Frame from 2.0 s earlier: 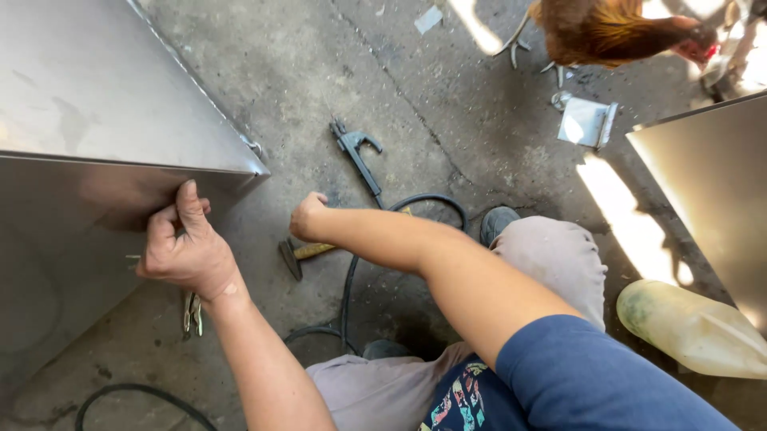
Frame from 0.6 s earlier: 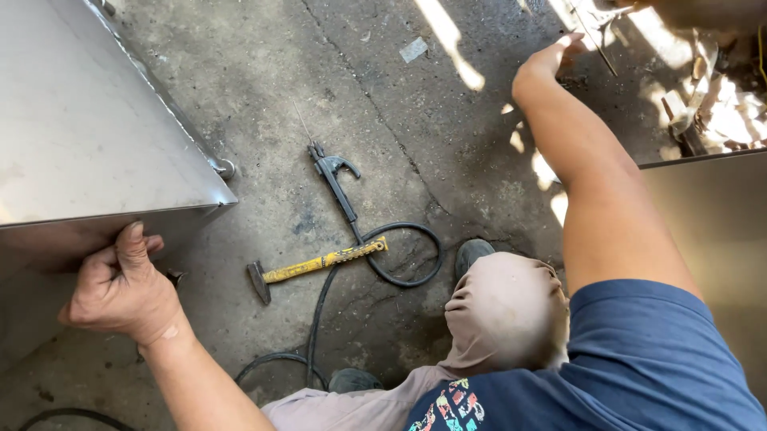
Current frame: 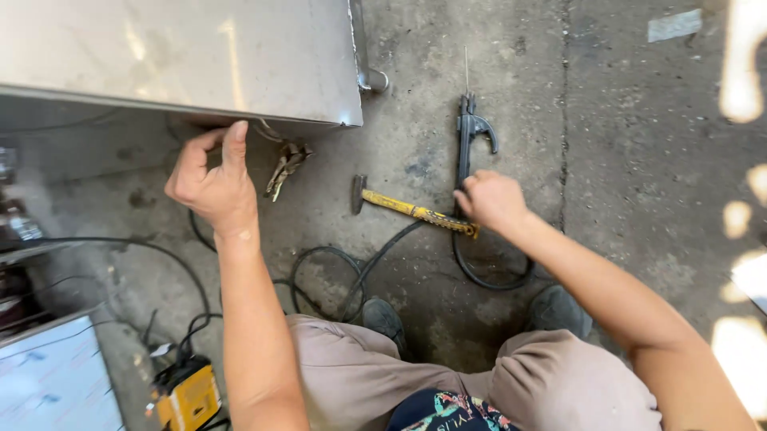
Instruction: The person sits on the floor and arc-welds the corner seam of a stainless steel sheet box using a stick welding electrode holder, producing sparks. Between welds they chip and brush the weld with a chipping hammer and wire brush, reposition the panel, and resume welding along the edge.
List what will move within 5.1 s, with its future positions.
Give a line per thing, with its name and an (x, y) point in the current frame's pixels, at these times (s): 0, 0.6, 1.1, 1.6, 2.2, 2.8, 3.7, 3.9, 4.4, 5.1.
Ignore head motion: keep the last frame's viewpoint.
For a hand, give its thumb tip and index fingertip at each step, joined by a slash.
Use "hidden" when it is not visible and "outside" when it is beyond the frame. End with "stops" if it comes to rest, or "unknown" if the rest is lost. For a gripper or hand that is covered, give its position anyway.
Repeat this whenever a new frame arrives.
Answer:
yellow-handled chipping hammer: (407, 210) (431, 190) (481, 134) (470, 127) (462, 110) (466, 122) (438, 166) (435, 173) (386, 200) (369, 187)
black welding electrode holder with rod: (467, 141) (467, 141) (467, 141) (467, 141) (467, 141) (467, 141) (467, 141) (467, 141) (467, 141) (490, 133)
left hand: (242, 121)/(223, 133) (260, 143)/(227, 147) (281, 146)/(210, 120) (265, 145)/(219, 129) (267, 145)/(220, 126) (285, 152)/(204, 131) (366, 146)/(370, 165) (368, 145)/(371, 163) (352, 169)/(378, 165) (363, 166)/(369, 161)
right hand: (455, 197)/(473, 192) (437, 204)/(445, 190) (442, 174)/(448, 155) (434, 162)/(428, 145) (426, 149)/(425, 130) (430, 158)/(432, 137) (418, 181)/(438, 174) (414, 186)/(434, 181) (389, 220)/(407, 212) (479, 165)/(498, 153)

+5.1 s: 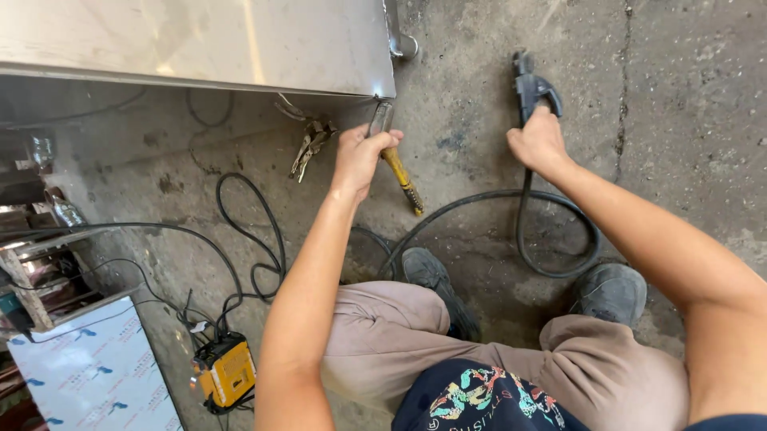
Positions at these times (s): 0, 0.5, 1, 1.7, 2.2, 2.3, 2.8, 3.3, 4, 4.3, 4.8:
yellow-handled chipping hammer: (394, 162) (391, 161) (389, 163) (384, 177) (387, 170) (389, 172) (385, 153) stops
black welding electrode holder with rod: (530, 98) (551, 139) (572, 151) (556, 164) (704, 229) (744, 246) (506, 205) (491, 208) (482, 212) stops
left hand: (389, 139)/(395, 133) (382, 127)/(386, 113) (396, 126)/(359, 102) (376, 121)/(376, 130) (378, 123)/(377, 142) (381, 123)/(381, 138) (387, 113)/(389, 127) (388, 120)/(391, 130) (386, 123)/(389, 133) (387, 125)/(393, 137) (389, 127)/(393, 138)
right hand: (516, 134)/(537, 121) (553, 187)/(571, 154) (556, 193)/(567, 169) (557, 199)/(570, 189) unknown

